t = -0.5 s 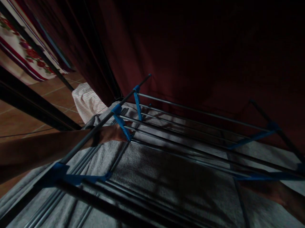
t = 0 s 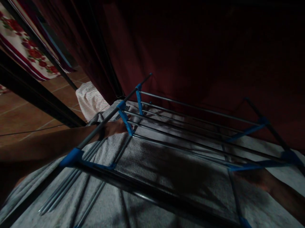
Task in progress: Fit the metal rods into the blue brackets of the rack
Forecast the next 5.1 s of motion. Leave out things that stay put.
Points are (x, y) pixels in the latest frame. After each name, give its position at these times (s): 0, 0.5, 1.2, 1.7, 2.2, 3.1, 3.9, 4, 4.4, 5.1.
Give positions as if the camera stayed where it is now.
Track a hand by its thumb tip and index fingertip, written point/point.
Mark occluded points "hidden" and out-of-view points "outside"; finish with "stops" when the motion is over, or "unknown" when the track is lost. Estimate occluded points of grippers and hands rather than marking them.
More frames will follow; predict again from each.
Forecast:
right hand: (246, 157)/(233, 154) (252, 178)/(240, 172) (165, 148)/(159, 145) (167, 148)/(159, 146) (165, 147)/(160, 146) (163, 145)/(162, 144) (163, 144)/(162, 143) (162, 144)/(162, 143) (162, 144)/(159, 142) (154, 138)/(152, 138)

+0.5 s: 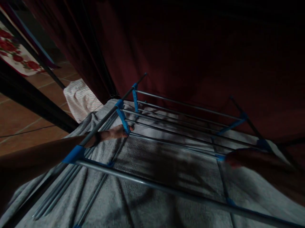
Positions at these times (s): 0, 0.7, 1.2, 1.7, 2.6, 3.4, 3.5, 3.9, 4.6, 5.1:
right hand: (235, 161)/(226, 157) (162, 144)/(155, 141) (163, 144)/(156, 142) (161, 143)/(157, 143) (160, 141)/(158, 141) (159, 140)/(158, 140) (159, 140)/(158, 140) (158, 140)/(156, 139) (151, 135)/(148, 136) (145, 135)/(147, 134)

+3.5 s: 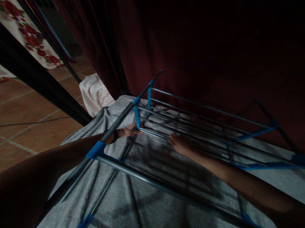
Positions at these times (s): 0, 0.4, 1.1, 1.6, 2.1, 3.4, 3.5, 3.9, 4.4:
right hand: (169, 141)/(168, 141) (169, 141)/(166, 139) (162, 135)/(159, 135) (156, 134)/(157, 134) (157, 134)/(157, 135) (165, 143)/(162, 140) (166, 144)/(162, 140) (164, 142)/(162, 139) (164, 140)/(162, 139)

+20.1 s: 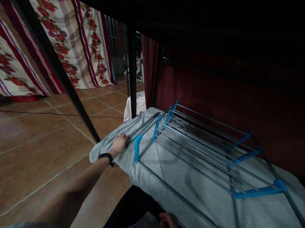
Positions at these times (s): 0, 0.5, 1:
grey metal rod: (141, 129) (142, 129) (134, 124)
left hand: (126, 142)/(127, 139) (128, 142)/(128, 139) (119, 156)/(116, 161)

